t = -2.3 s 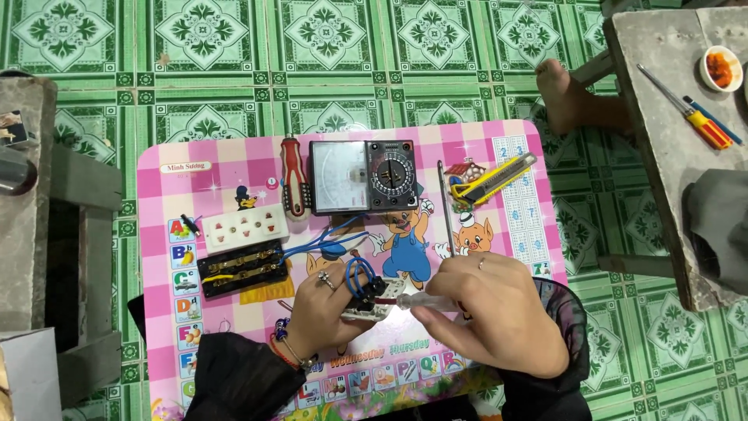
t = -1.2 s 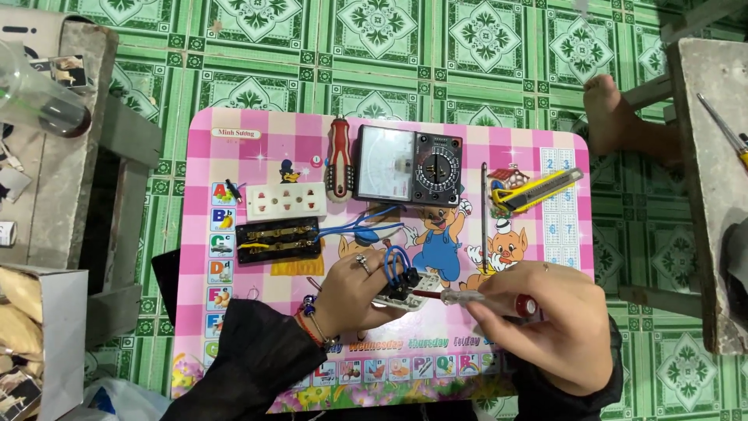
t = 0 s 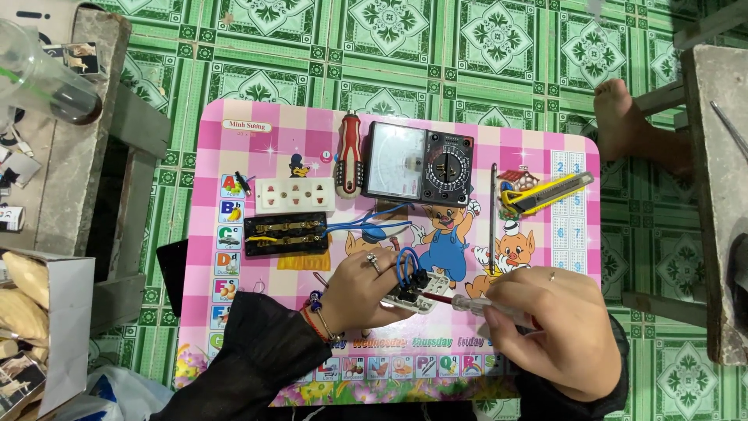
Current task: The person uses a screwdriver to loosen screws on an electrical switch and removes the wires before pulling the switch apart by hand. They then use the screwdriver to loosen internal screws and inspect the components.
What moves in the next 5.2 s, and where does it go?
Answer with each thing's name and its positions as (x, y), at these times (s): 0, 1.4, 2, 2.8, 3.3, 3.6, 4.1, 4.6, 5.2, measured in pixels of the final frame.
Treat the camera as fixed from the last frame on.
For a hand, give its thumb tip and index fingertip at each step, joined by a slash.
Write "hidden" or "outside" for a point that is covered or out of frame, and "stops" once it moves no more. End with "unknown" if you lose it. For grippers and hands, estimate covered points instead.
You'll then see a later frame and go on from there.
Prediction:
white electrical switch with blue wires: (416, 290) (416, 289) (416, 288) (420, 290) (413, 309) (415, 310) (415, 313) (416, 311) (412, 305)
clear tester screwdriver with red shaft: (479, 306) (479, 301) (480, 299) (513, 289) (523, 280) stops
left hand: (418, 314)/(415, 264) (417, 313)/(413, 263) (417, 310)/(412, 263) (421, 312)/(421, 263) (424, 333)/(412, 291) (427, 333)/(410, 306) (425, 341)/(409, 301) (425, 340)/(404, 305) (422, 333)/(406, 293)
right hand: (493, 308)/(496, 299) (486, 306)/(505, 300) (487, 299)/(503, 295) (501, 294)/(506, 287) (434, 298)/(446, 313) (429, 300)/(443, 315) (431, 310)/(448, 319) (445, 306)/(441, 319) (441, 301)/(442, 313)

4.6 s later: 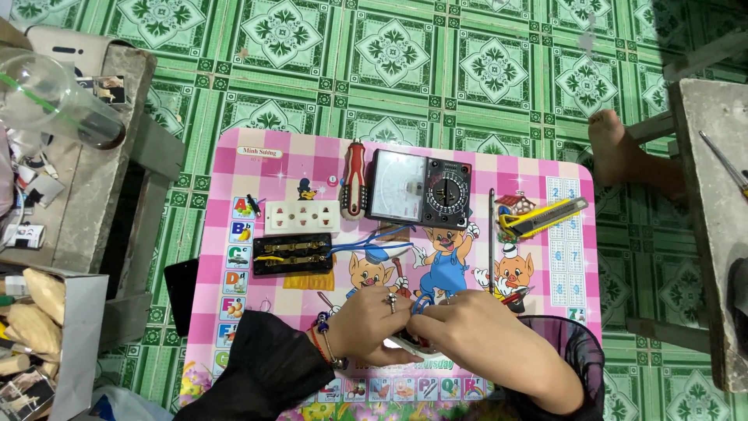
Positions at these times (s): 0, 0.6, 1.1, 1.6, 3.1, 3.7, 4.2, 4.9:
white electrical switch with blue wires: (414, 331) (410, 325) (410, 320) (413, 330) (418, 309) (413, 340) (417, 346) (397, 367)
clear tester screwdriver with red shaft: (506, 301) (506, 301) (506, 301) (506, 301) (506, 320) (519, 294) stops
left hand: (423, 359)/(402, 325) (420, 353)/(405, 313) (421, 348)/(405, 314) (421, 355)/(411, 317) (418, 333)/(416, 280) (421, 363)/(421, 322) (422, 363)/(415, 349) (402, 353)/(399, 358)
right hand: (443, 326)/(439, 339) (438, 321)/(439, 332) (431, 314)/(439, 326) (438, 320)/(444, 334) (486, 322)/(498, 313) (431, 329)/(431, 333) (427, 331)/(434, 333) (434, 342)/(421, 334)

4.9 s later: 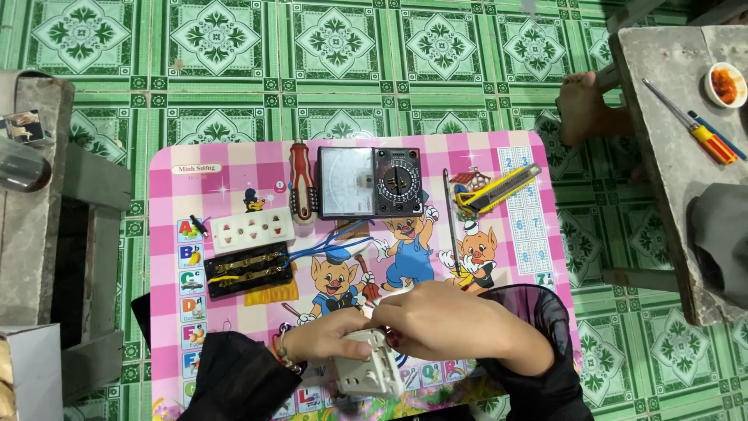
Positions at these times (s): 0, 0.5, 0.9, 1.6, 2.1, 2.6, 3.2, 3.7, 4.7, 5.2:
white electrical switch with blue wires: (368, 364) (349, 354) (345, 349) (347, 343) (390, 315) (389, 322) (388, 318) (390, 322) (370, 314) (383, 290)
clear tester screwdriver with red shaft: (464, 285) hidden hidden hidden (438, 265) (424, 290) (425, 292) (420, 295) (449, 321) (440, 299)
left hand: (371, 349)/(372, 354) (354, 336)/(375, 330) (351, 333)/(340, 342) (352, 321)/(352, 348) (380, 319)/(385, 296) (364, 313)/(381, 299) (371, 312)/(383, 295) (369, 317)/(384, 296) (386, 324)/(370, 298) (394, 297)/(378, 277)
right hand: (402, 333)/(388, 327) (373, 337)/(368, 327) (376, 323)/(369, 321) (380, 304)/(362, 307) (440, 330)/(443, 297) (472, 342)/(472, 318) (477, 331)/(485, 318) (472, 337)/(475, 322) (467, 300)/(487, 288) (394, 256)/(389, 254)

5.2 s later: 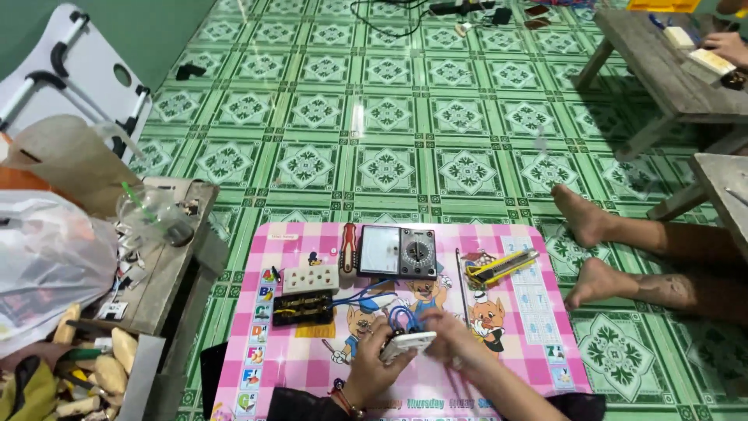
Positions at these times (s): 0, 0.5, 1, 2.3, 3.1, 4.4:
white electrical switch with blue wires: (408, 344) (410, 330) (418, 326) (425, 321) (433, 325) (427, 334)
clear tester screwdriver with red shaft: (456, 357) (446, 375) (449, 369) (458, 351) (472, 345) (465, 339)
left hand: (416, 349)/(405, 333) (395, 330)/(400, 316) (404, 328)/(402, 320) (415, 333)/(410, 311) (419, 351)/(415, 323) (409, 326)/(409, 325)
right hand: (421, 322)/(417, 321) (419, 341)/(420, 330) (432, 336)/(435, 331) (436, 327)/(443, 321) (447, 335)/(453, 326) (443, 350)/(446, 343)

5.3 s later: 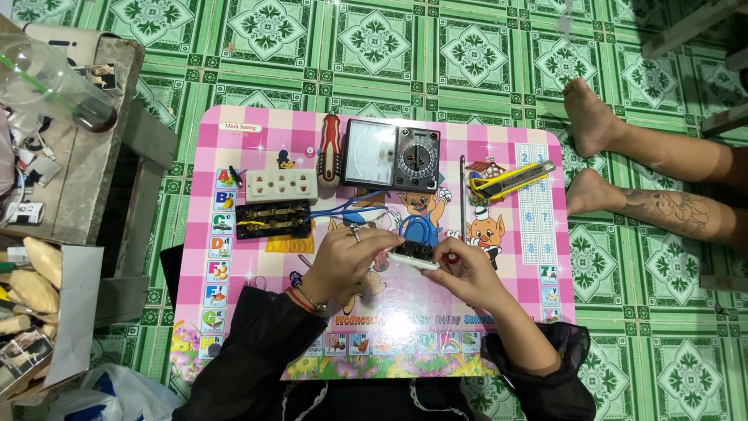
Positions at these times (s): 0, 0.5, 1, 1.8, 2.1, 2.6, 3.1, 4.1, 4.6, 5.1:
white electrical switch with blue wires: (413, 255) (413, 261) (409, 265) (419, 255) (430, 246) (435, 255) (434, 255) (403, 246) (390, 263) (390, 263)
clear tester screwdriver with red shaft: (452, 260) (450, 264) (446, 270) (442, 262) (444, 256) (441, 262) (441, 261) (465, 270) (437, 263) (437, 263)
pink cartoon lap table: (379, 239) (379, 239) (379, 239) (379, 239) (379, 239) (379, 239) (379, 239) (379, 239) (374, 244) (379, 279)
left hand: (384, 242)/(400, 245) (387, 248)/(392, 254) (388, 257)/(391, 260) (391, 247)/(401, 247) (389, 258)/(406, 242) (396, 264)/(393, 244) (399, 265)/(394, 246) (377, 305)/(377, 286) (185, 301)/(187, 309) (203, 338)/(146, 321)
right hand: (425, 271)/(432, 263) (426, 273)/(432, 266) (427, 280)/(431, 273) (422, 273)/(429, 264) (421, 266)/(430, 259) (417, 268)/(428, 261) (416, 269)/(426, 262) (446, 236)/(470, 206) (549, 284)/(572, 276) (528, 313)/(579, 281)

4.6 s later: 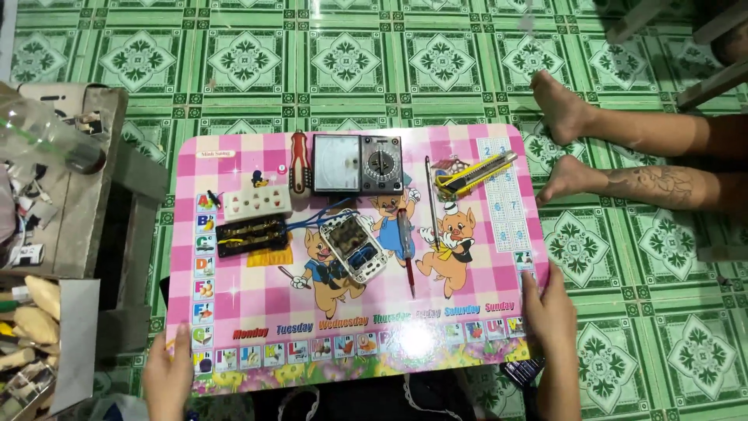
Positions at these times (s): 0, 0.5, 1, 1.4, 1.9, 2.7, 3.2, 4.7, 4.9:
white electrical switch with blue wires: (354, 246) (354, 246) (356, 289) (352, 295) (360, 292) (371, 297) (379, 294) (374, 286) (376, 285)
clear tester screwdriver with red shaft: (406, 247) (406, 247) (420, 273) (465, 258) (470, 251) (464, 258) (462, 264) (456, 249) (459, 244)
pink cartoon lap table: (353, 251) (359, 280) stops
left hand: (182, 325)/(187, 334) (199, 358)/(146, 347) (387, 317)/(400, 289) (389, 333)/(404, 292) (391, 331)/(406, 292) (395, 338)/(406, 292) (395, 338)/(405, 296) (390, 329)/(399, 280) (387, 342)/(390, 287)
right hand: (527, 271)/(552, 262) (508, 301)/(553, 264) (424, 270)/(422, 265) (483, 240)/(477, 245) (498, 234)/(479, 236) (481, 238)/(467, 246) (472, 248)/(456, 256) (479, 239)/(462, 244) (479, 241)/(464, 240)

